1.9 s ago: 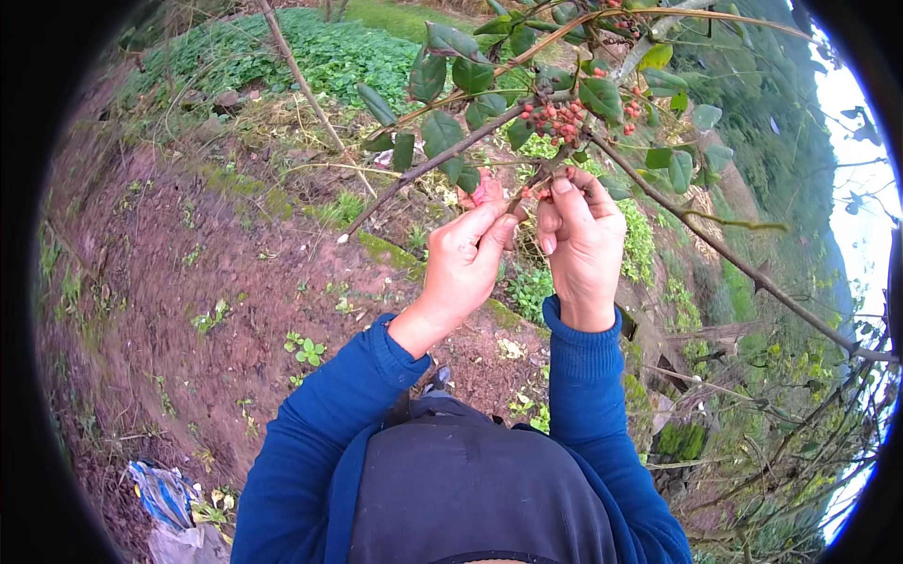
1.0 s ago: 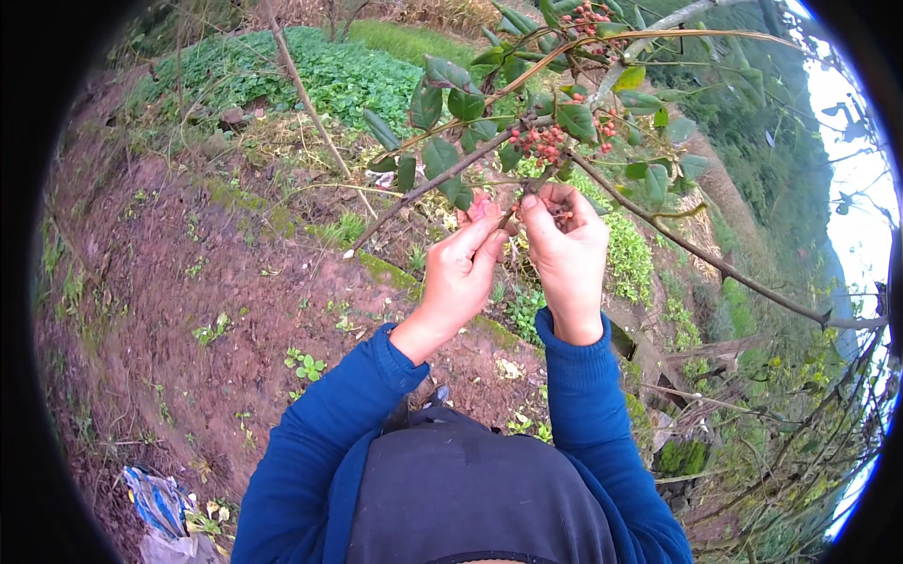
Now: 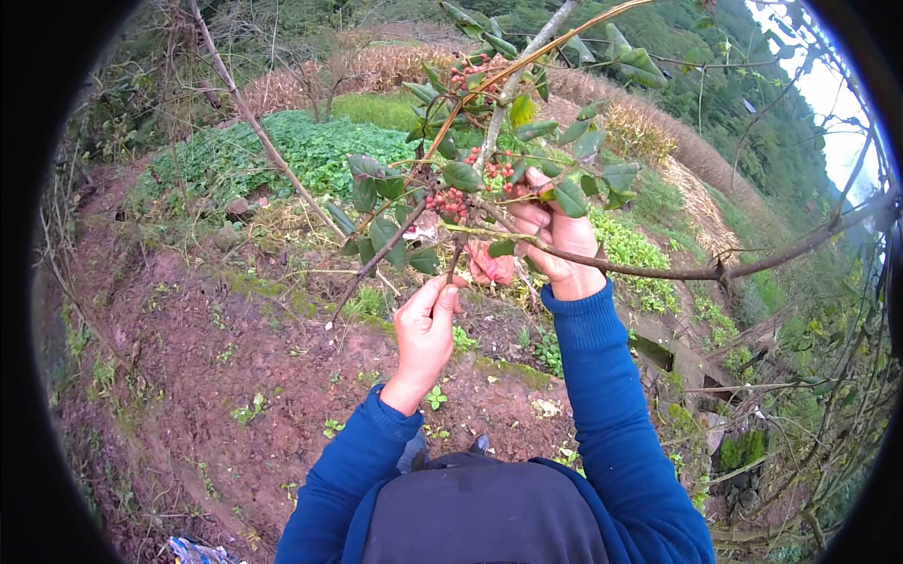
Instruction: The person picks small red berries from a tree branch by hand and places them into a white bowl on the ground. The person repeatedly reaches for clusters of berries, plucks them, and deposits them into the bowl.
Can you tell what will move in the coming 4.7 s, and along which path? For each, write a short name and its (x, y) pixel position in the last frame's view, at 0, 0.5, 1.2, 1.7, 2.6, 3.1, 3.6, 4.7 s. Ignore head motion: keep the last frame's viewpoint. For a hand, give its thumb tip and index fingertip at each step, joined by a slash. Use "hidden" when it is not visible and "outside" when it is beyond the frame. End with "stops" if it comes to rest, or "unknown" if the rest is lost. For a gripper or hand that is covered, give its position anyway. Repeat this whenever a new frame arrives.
thorny leafy tree branch: (473, 197) (473, 199) (465, 197) (463, 197) stops
red berry cluster: (501, 172) (501, 172) (500, 172) (498, 176) (500, 181) (509, 181) (502, 183) (520, 187)
right hand: (535, 173)/(529, 180) (535, 175)/(533, 169) (513, 164)/(508, 170) (508, 175)/(505, 168) (519, 174)/(500, 172) (526, 176)/(519, 179) (508, 176)/(489, 170) (498, 166)/(503, 180)

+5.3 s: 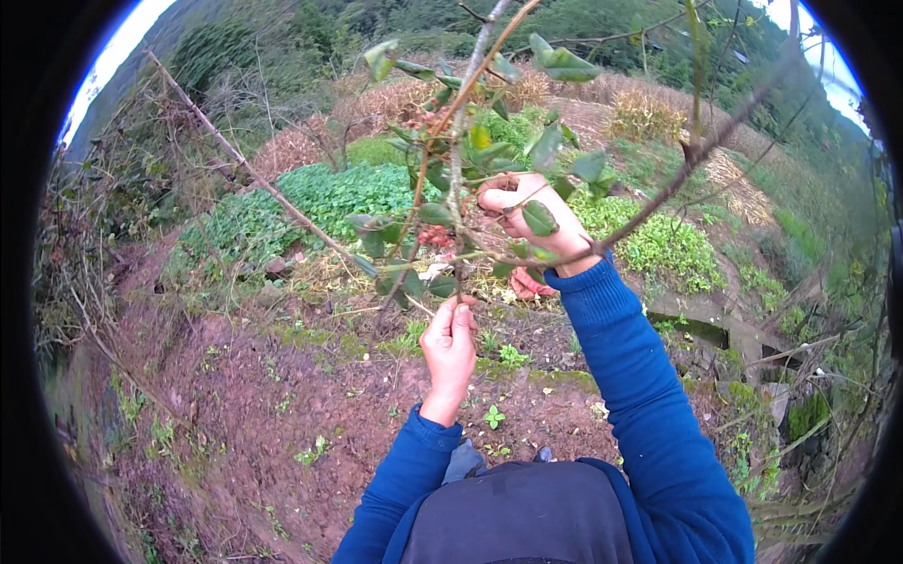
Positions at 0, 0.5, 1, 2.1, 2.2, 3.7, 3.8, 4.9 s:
thorny leafy tree branch: (457, 226) (482, 235) (487, 177) (496, 218) (497, 213) (485, 216) (484, 218) (472, 238)
red berry cluster: (501, 190) (610, 307) hidden hidden hidden hidden hidden hidden
left hand: (463, 306)/(470, 299) (486, 300)/(492, 299) (502, 256)/(512, 258) (501, 285)/(513, 282) (500, 289)/(512, 287) (473, 244)/(430, 208) (473, 243)/(431, 208) (459, 246)/(458, 225)
right hand: (483, 201)/(483, 204) (603, 298)/(598, 294) outside (589, 358)/(590, 351) (571, 340)/(573, 332) (478, 277)/(483, 277) (478, 277)/(482, 277) (476, 286)/(479, 281)

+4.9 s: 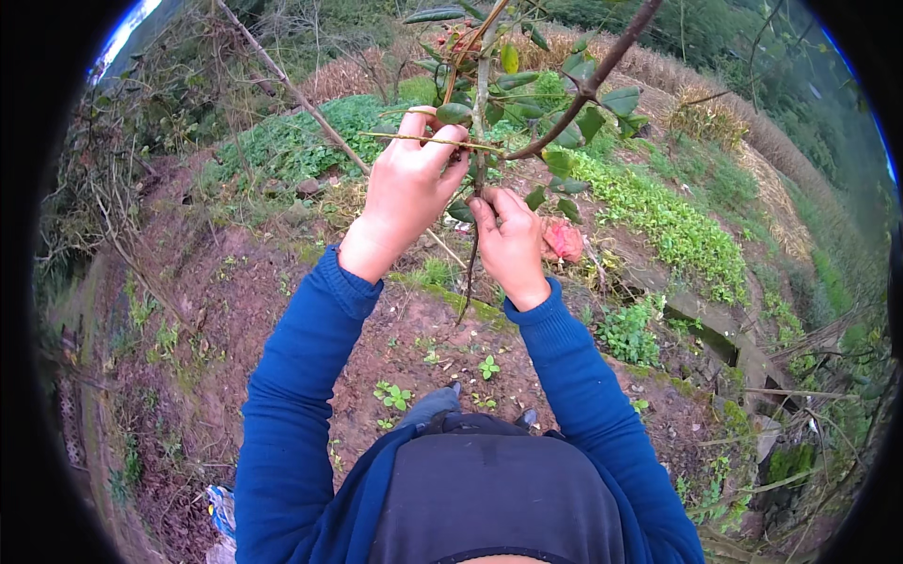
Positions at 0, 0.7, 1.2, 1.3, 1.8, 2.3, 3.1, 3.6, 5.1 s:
thorny leafy tree branch: (480, 155) (479, 149) (478, 148) (475, 147) (483, 141) (487, 134) (496, 139) (548, 166) (550, 191)
red berry cluster: (457, 152) (460, 153) (452, 153) (447, 145) (368, 159) (447, 281) (487, 223) (400, 172) hidden
red berry cluster: (459, 45) (459, 45) (459, 45) (459, 45) (459, 45) (459, 45) (459, 45) (459, 45) (470, 64)
left hand: (462, 157)/(462, 134) (459, 158)/(468, 130) (447, 151)/(457, 130) (443, 146)/(450, 127) (357, 148)/(369, 147) (423, 241)/(440, 263) (503, 225)/(502, 222) (377, 145)/(388, 149) (511, 65)/(498, 68)
right hand: (475, 203)/(480, 199) (474, 202)/(480, 198) (472, 202)/(479, 198) (470, 203)/(477, 200) (474, 199)/(481, 196) (477, 195)/(482, 195) (485, 209)/(492, 199) (532, 217)/(529, 211) (519, 236)/(521, 242)

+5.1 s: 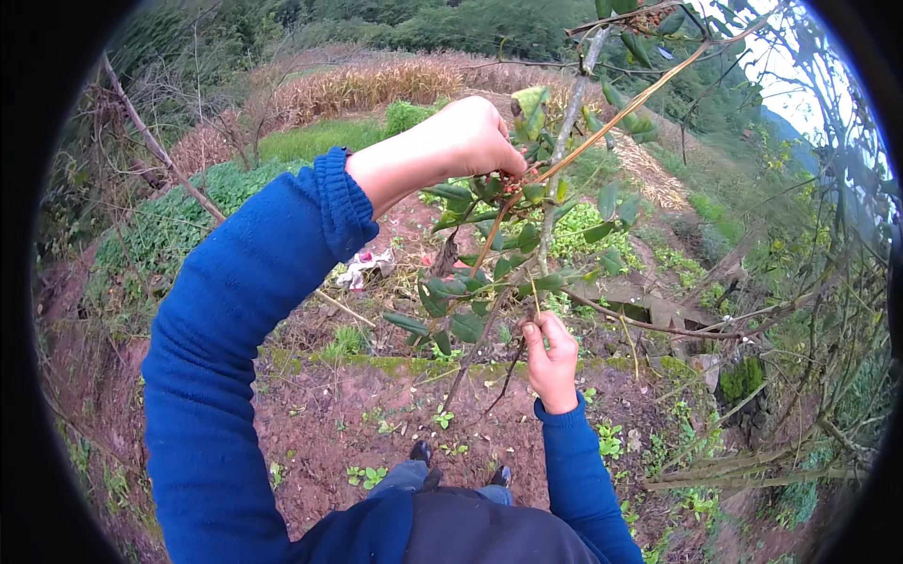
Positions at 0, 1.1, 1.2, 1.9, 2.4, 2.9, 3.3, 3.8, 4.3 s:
red berry cluster: (516, 183) (498, 169) (497, 168) (504, 174) (504, 170) (515, 162) (514, 157) (491, 178) (456, 155)
left hand: (521, 166)/(495, 163) (513, 159)/(516, 154) (513, 160)/(518, 156) (514, 160)/(509, 153) (511, 161)/(508, 177) (528, 169)/(521, 180) (513, 174)/(506, 183) (509, 159)/(499, 172) (460, 157)/(457, 164)
right hand: (528, 324)/(527, 326) (532, 328)/(532, 330) (532, 328)/(532, 331) (530, 325)/(529, 325) (523, 321)/(521, 321) (524, 325)/(524, 322) (525, 323)/(524, 322) (515, 316)/(515, 315) (516, 314)/(516, 311)

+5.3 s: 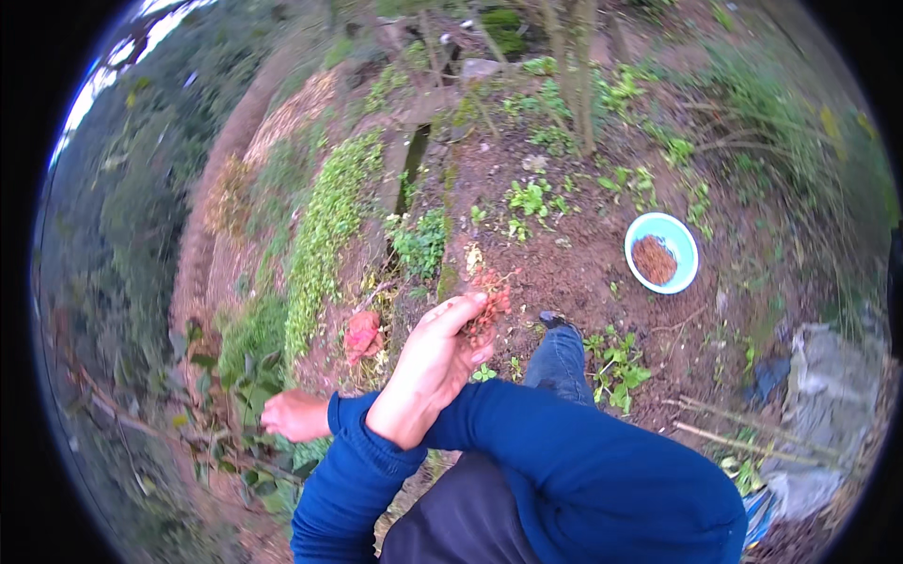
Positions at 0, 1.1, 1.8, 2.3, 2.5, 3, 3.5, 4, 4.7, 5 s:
thorny leafy tree branch: (226, 416) (250, 413) (243, 409) (251, 417) (249, 418) (247, 416) (243, 416) (243, 416) (228, 436) (212, 438)
reddish-brown berry cluster: (63, 374) (63, 374) (63, 374) (75, 366) (78, 365) (74, 367) (73, 361) hidden (255, 526) (301, 515)
left hand: (479, 296)/(498, 297) (403, 495)/(396, 458) (70, 387)/(61, 370) (78, 378)/(72, 354) (81, 373)/(76, 357) (79, 367)/(74, 364) (76, 366)/(76, 365) unknown
right hand: (270, 431)/(275, 425) (287, 402)/(282, 397) (289, 409)/(284, 403) (290, 411)/(282, 405) (291, 411)/(283, 405) (289, 412)/(281, 405) (289, 410)/(281, 405) (285, 411)/(281, 405) (260, 448)/(259, 446) (251, 454)/(258, 456)

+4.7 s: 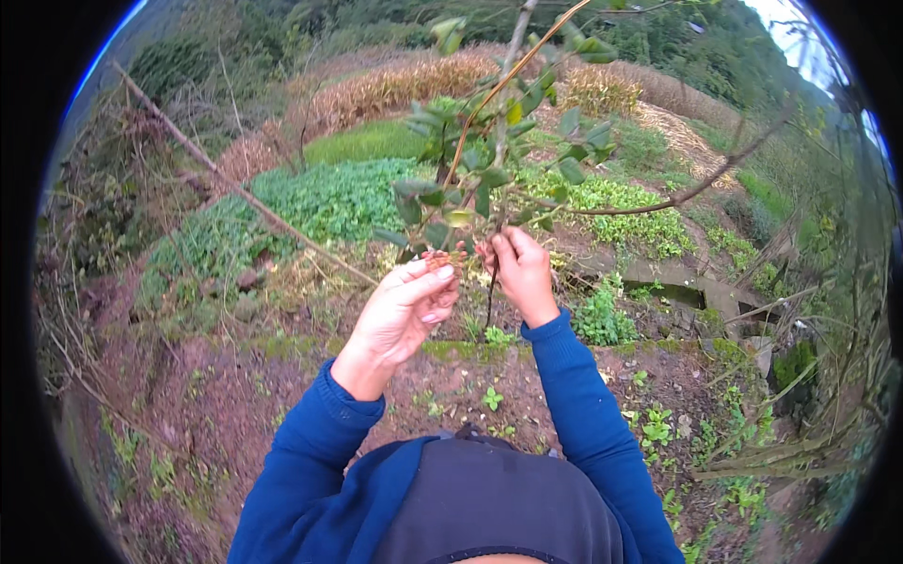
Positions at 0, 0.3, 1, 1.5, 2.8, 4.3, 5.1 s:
thorny leafy tree branch: (501, 195) (499, 173) (501, 172) (508, 173) (493, 168) (427, 139) (458, 171)
reddish-brown berry cluster: (440, 262) (444, 309) (443, 290) (451, 283) (445, 280) (389, 268) hidden
left hand: (448, 269)/(454, 265) (451, 310)/(454, 309) (455, 289)/(455, 287) (462, 284)/(459, 281) (428, 282)/(451, 286) (393, 289)/(379, 261) (426, 32)/(423, 27)
right hand: (496, 239)/(492, 235) (488, 228)/(481, 233) (457, 245)/(470, 247) (462, 247)/(469, 247) (465, 228)/(470, 253) (394, 202)/(381, 231) (431, 231)/(424, 258)

